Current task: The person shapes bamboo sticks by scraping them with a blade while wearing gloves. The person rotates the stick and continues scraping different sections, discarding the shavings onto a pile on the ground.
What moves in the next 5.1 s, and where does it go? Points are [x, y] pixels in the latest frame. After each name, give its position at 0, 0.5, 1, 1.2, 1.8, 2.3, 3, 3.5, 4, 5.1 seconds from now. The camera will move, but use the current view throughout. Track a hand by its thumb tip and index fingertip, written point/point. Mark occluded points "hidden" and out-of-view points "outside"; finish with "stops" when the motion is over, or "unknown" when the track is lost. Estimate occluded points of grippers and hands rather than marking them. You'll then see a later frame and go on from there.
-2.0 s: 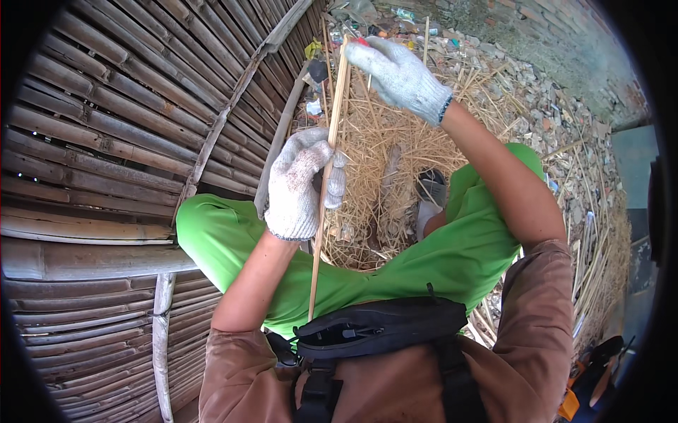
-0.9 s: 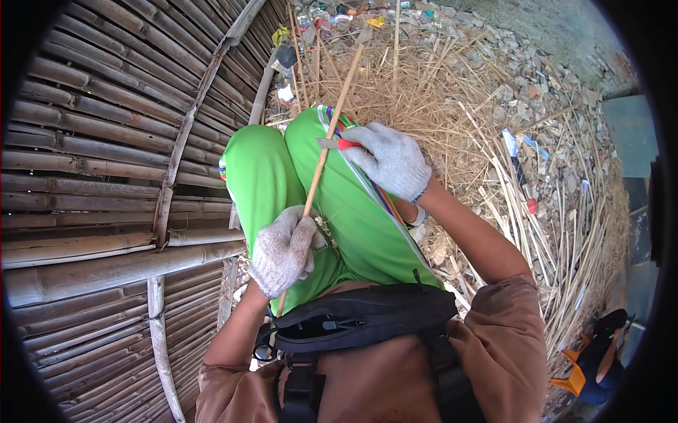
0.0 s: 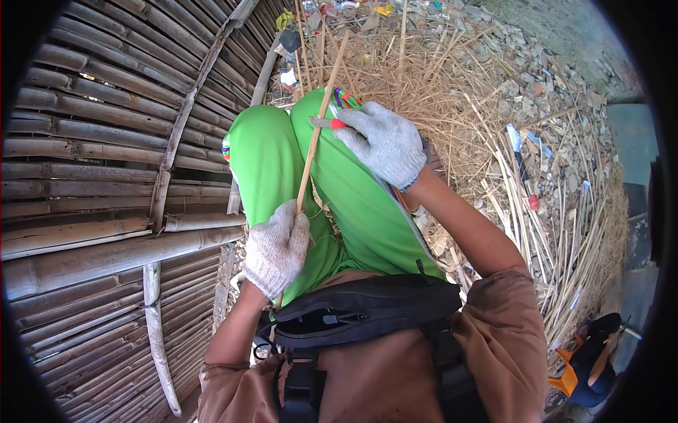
thin bamboo stick: [307, 169] [289, 215] [272, 241] [272, 234] [273, 225] [264, 246] [293, 187] [282, 218] [272, 242] [274, 183]
red-handled knife: [337, 124] [338, 121] [340, 120] [342, 99] [323, 110] [354, 82] [322, 132] [320, 130] [322, 125] [343, 98]
left hand: [301, 217]/[298, 209] [280, 275]/[280, 262] [258, 305]/[257, 292] [262, 292]/[262, 283] [264, 279]/[263, 268] [254, 307]/[252, 298] [293, 206]/[297, 208] [281, 239]/[282, 235] [265, 292]/[266, 286] [271, 215]/[282, 211]
right hand: [345, 133]/[345, 120] [344, 129]/[346, 119] [345, 126]/[348, 115] [348, 109]/[351, 96] [327, 117]/[333, 107] [352, 83]/[362, 80] [329, 139]/[333, 129] [327, 138]/[330, 127] [327, 134]/[332, 125] [344, 103]/[350, 98]

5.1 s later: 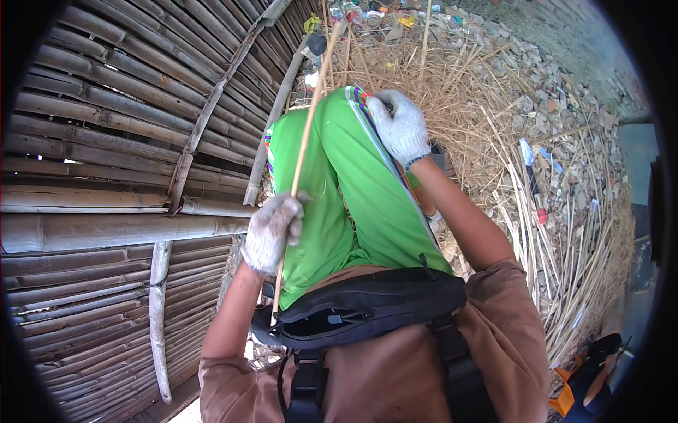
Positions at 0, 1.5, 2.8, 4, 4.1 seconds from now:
thin bamboo stick: [298, 171] [308, 164] [272, 216] [282, 215] [280, 219]
red-handled knife: [368, 98] [346, 122] [350, 116] [346, 120] [347, 120]
left hand: [292, 200]/[302, 199] [298, 189]/[296, 177] [246, 278]/[241, 264] [265, 259]/[265, 251] [264, 262]/[264, 254]
right hand: [369, 103]/[373, 99] [350, 130]/[355, 124] stops

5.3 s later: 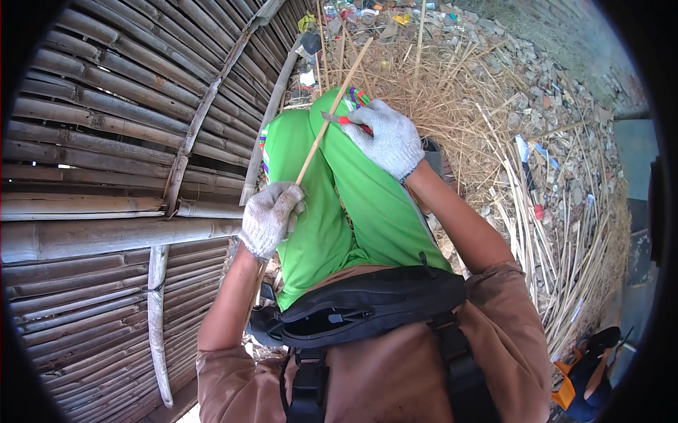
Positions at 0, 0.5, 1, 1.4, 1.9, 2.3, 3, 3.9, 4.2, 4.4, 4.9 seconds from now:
thin bamboo stick: [301, 176] [288, 200] [282, 223] [275, 245] [304, 202] [304, 175] [287, 218] [252, 230] [301, 191] [300, 174] [295, 191]
red-handled knife: [343, 121] [340, 123] [338, 126] [345, 119] [352, 112] [345, 124] [345, 121] [355, 111] [355, 112] [345, 120] [343, 123]
left hand: [296, 191]/[300, 199] [273, 235]/[277, 237] [266, 273]/[267, 268] [254, 306]/[252, 296] [292, 240]/[298, 248] [301, 187]/[307, 200] [275, 254]/[276, 254] [257, 296]/[262, 293] [295, 219]/[299, 226] [302, 185]/[305, 194] [289, 218]/[288, 224]
right hand: [347, 129]/[354, 123] [344, 131]/[351, 126] [341, 135]/[349, 127] [346, 128]/[354, 123] [355, 120]/[363, 116] [348, 132]/[356, 127] [349, 130]/[356, 124] [358, 118]/[365, 114] [358, 119]/[364, 114] [350, 128]/[357, 123] [347, 132]/[355, 125]

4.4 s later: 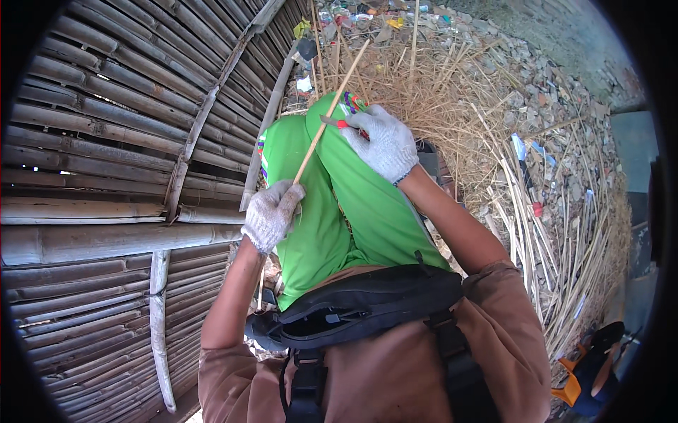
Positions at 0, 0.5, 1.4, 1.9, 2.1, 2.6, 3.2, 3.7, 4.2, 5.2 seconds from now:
thin bamboo stick: [298, 178] [293, 194] [270, 244] [306, 187] [305, 187] [296, 204] [285, 233] [272, 252] [291, 231] [303, 203]
red-handled knife: [341, 124] [339, 126] [351, 114] [341, 130] [340, 134] [335, 139] [337, 134] [330, 123] [367, 96] [341, 130]
left hand: [300, 189]/[303, 198] [287, 220]/[286, 226] [259, 304]/[261, 304] [305, 199]/[311, 208] [305, 197]/[312, 206] [297, 219]/[304, 226] [274, 279]/[281, 290] [263, 304]/[271, 311] [286, 268]/[294, 272] [304, 211]/[316, 221]
right hand: [346, 132]/[353, 126] [343, 135]/[350, 128] [353, 120]/[361, 116] [346, 135]/[352, 130] [346, 141]/[351, 135] [343, 146]/[347, 139] [341, 143]/[348, 134] [334, 128]/[344, 123] [374, 100]/[380, 93] [347, 138]/[350, 129]

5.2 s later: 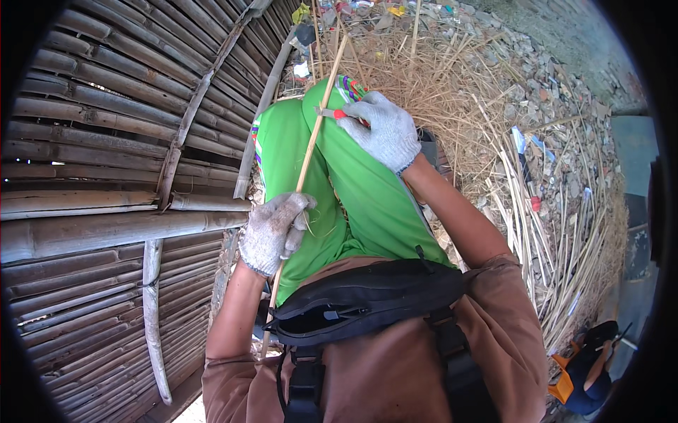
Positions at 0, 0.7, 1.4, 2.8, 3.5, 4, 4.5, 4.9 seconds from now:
thin bamboo stick: [299, 188] [298, 190] [297, 192] [282, 230] [291, 209] [288, 206] [280, 241] [283, 205]
red-handled knife: [339, 114] [342, 105] [342, 110] [340, 105] [346, 101] [345, 106] [346, 89] [346, 98]
left hand: [300, 197]/[312, 207] [297, 201]/[307, 192] [300, 201]/[305, 192] [278, 273]/[277, 250] [280, 239]/[294, 238] [282, 228]/[294, 228] [270, 285]/[278, 275] [277, 235]/[288, 229]
right hand: [345, 122]/[349, 113] [349, 112]/[349, 102] [348, 118]/[349, 108] [345, 113]/[346, 105] [354, 107]/[355, 98] [349, 116]/[350, 106] [349, 98]/[353, 90] [352, 107]/[353, 97]

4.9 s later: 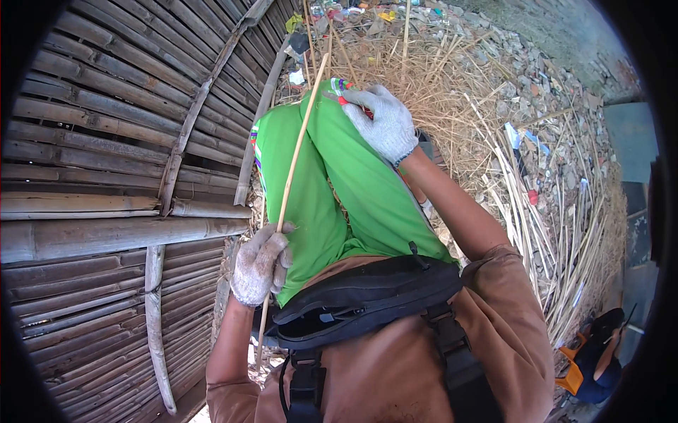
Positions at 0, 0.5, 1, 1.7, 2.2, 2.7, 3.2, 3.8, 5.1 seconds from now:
thin bamboo stick: [284, 205] [292, 205] [282, 242] [296, 196] [286, 222] [288, 212] [299, 175] [289, 212] [296, 182]
red-handled knife: [342, 100] [344, 104] [344, 95] [336, 114] [338, 105] [333, 112] stops
left hand: [279, 235]/[290, 229] [286, 226]/[299, 225] [272, 289]/[282, 280] [293, 212]/[304, 216] [278, 257]/[289, 258] [281, 234]/[295, 237] [302, 162]/[317, 168] [283, 229]/[299, 236] [299, 171]/[311, 173]
right hand: [348, 108]/[348, 99] [349, 113]/[349, 105] [348, 103]/[350, 95] [344, 120]/[344, 111] [344, 113]/[344, 106] [340, 118]/[340, 109] stops

